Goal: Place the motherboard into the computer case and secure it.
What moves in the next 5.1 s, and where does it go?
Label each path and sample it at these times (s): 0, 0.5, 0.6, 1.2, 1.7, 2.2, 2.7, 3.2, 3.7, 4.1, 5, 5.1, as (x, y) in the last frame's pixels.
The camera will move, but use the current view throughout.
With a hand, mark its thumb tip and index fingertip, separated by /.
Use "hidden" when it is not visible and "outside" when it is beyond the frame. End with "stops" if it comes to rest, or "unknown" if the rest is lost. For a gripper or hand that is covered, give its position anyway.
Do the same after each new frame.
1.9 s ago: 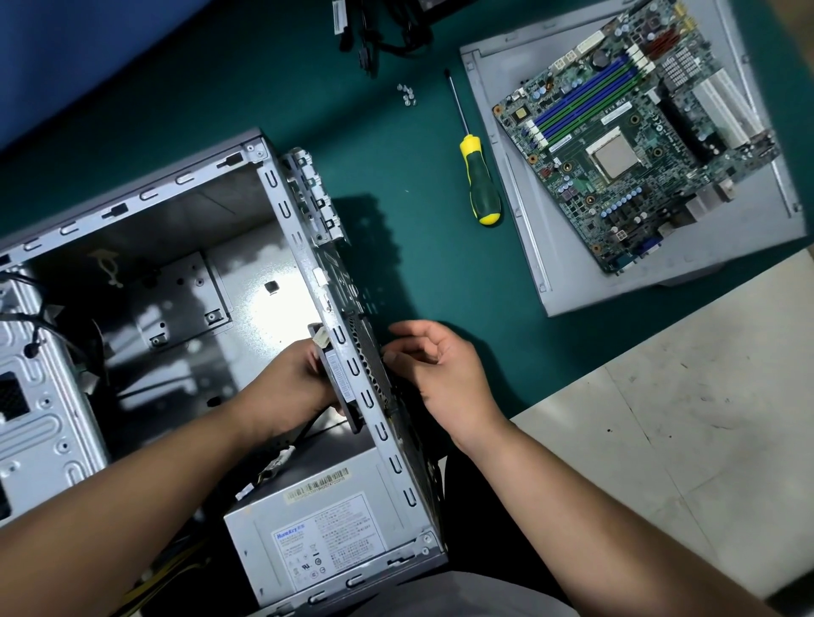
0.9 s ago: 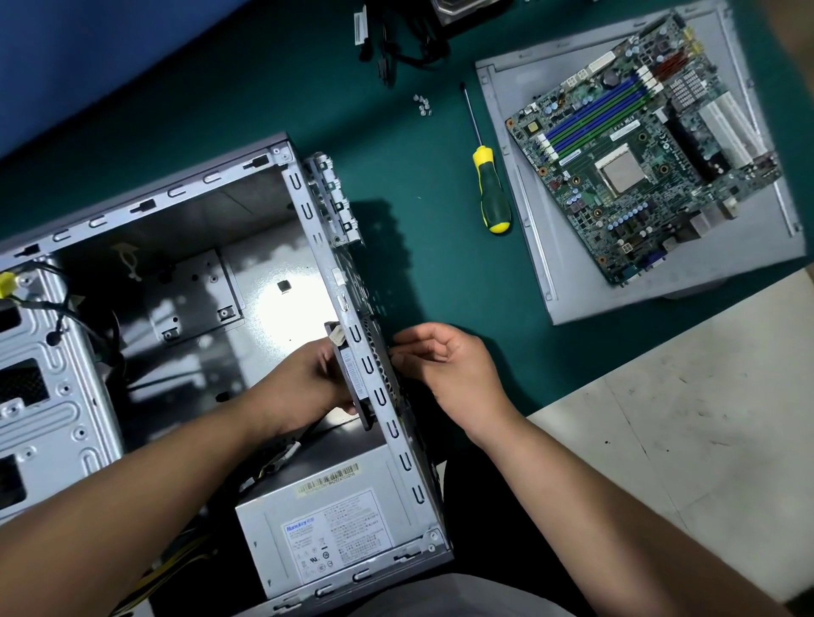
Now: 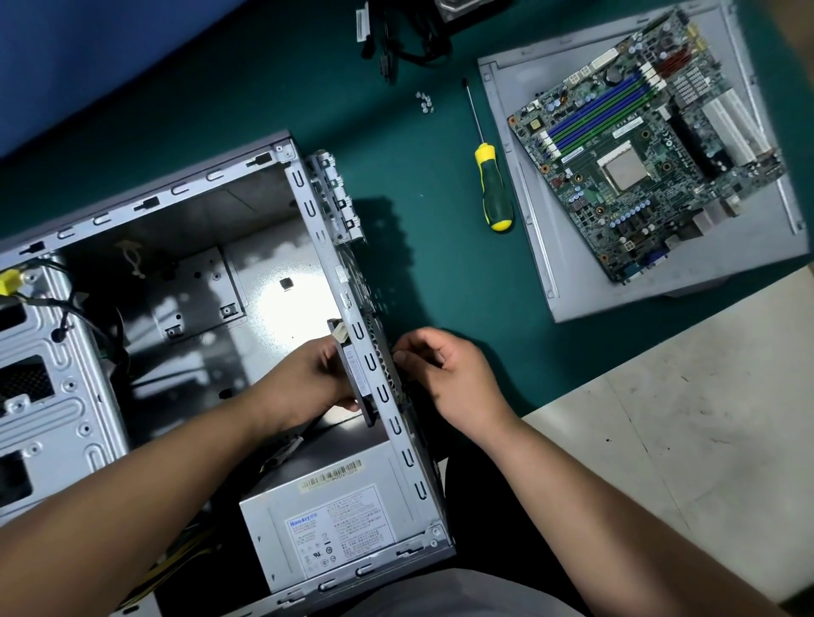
green and yellow screwdriver: (486, 159) (486, 159) (486, 159) (486, 159) (486, 159) (486, 159) (486, 159) (486, 159) (477, 162) (498, 190) (506, 301) (501, 310)
right hand: (395, 353)/(393, 352) (393, 353)/(390, 348) (392, 353)/(389, 349) (393, 354)/(389, 349) (389, 358)/(391, 351) (396, 356)/(392, 356) (390, 344)/(395, 357) (436, 297)/(438, 308) (472, 234)/(470, 206) (526, 208)/(547, 162) (517, 287)/(572, 244) (513, 296)/(565, 258)

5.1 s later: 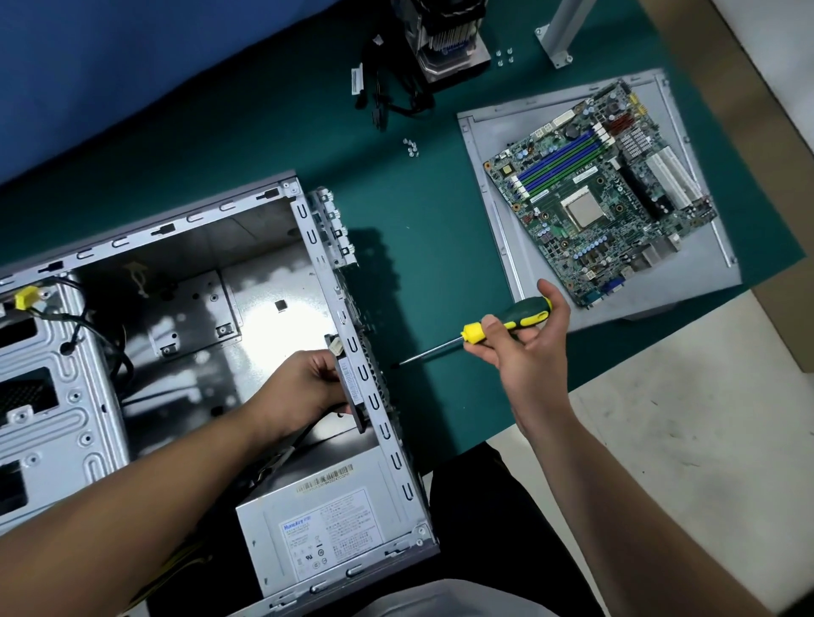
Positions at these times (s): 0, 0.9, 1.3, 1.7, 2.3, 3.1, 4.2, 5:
right hand: (490, 318)/(534, 285) (483, 329)/(528, 298) (491, 327)/(517, 297) (508, 290)/(504, 313) (520, 285)/(505, 326) (514, 283)/(507, 310) (524, 288)/(502, 295) (513, 297)/(498, 304)

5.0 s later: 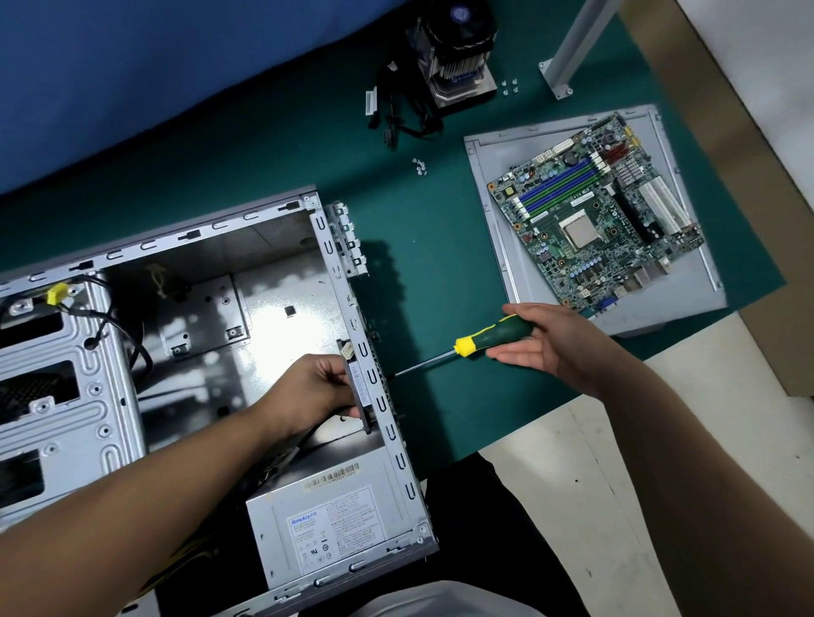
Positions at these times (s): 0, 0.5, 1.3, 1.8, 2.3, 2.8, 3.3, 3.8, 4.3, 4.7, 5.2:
green and yellow screwdriver: (471, 345) (490, 307) (445, 276) stops
small screw: hidden hidden hidden (423, 174) (418, 288) (402, 394) (396, 403) stops
left hand: (364, 404)/(368, 396) (366, 406)/(372, 396) (361, 405)/(370, 398) (356, 399)/(363, 395) (361, 399)/(369, 398) (360, 412)/(373, 398) (358, 416)/(373, 406) (356, 419)/(373, 406) stops
right hand: (512, 311)/(498, 317) (537, 297)/(524, 296) (440, 201)/(448, 194) (428, 176)/(430, 175) (418, 293)/(417, 289) (406, 398)/(398, 388) (397, 400)/(389, 397) (394, 401)/(391, 399) (396, 405)/(392, 404) (405, 411)/(390, 404) (400, 410)/(389, 402)

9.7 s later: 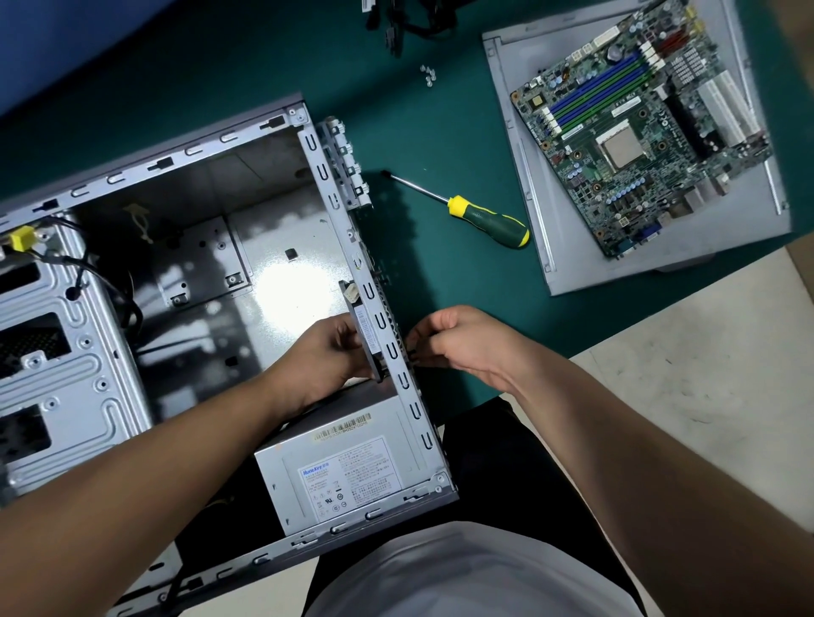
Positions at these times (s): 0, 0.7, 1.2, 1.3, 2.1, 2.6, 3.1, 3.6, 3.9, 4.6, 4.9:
black case fan: (362, 331) (361, 333) (361, 332) (361, 333) (349, 339) (347, 339) (348, 335) stops
left hand: (370, 369)/(384, 353) (369, 367)/(385, 355) (370, 366)/(385, 353) (369, 366)/(385, 354) (361, 364)/(378, 364) (362, 353)/(345, 368) stops
right hand: (417, 358)/(407, 351) (407, 354)/(402, 347) (404, 347)/(400, 345) (404, 347)/(400, 345) (413, 345)/(409, 343) (407, 347)/(410, 349) (404, 346)/(406, 351) (406, 352)/(406, 351) (405, 351)/(405, 349) (410, 359)/(407, 349) (448, 310)/(446, 300)

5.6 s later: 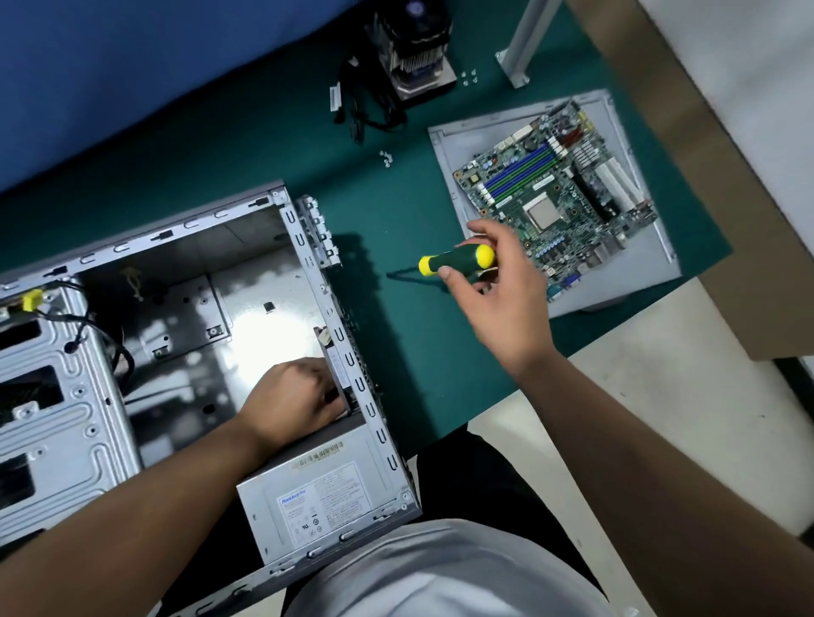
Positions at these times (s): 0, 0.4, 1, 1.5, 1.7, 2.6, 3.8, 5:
green and yellow screwdriver: (436, 265) (442, 264) (468, 329) (456, 340) stops
left hand: (345, 392)/(326, 401) (348, 392)/(328, 399) (337, 387)/(319, 402) (339, 386)/(318, 404) (337, 387)/(318, 405) (340, 388)/(319, 404) (346, 399)/(359, 395) (351, 403)/(362, 401)
right hand: (446, 267)/(464, 227) (443, 271)/(471, 229) (475, 315)/(499, 302) (462, 326)/(485, 311) (463, 326)/(485, 311) (495, 300)/(483, 300) (490, 300)/(477, 313) (482, 297)/(478, 314)

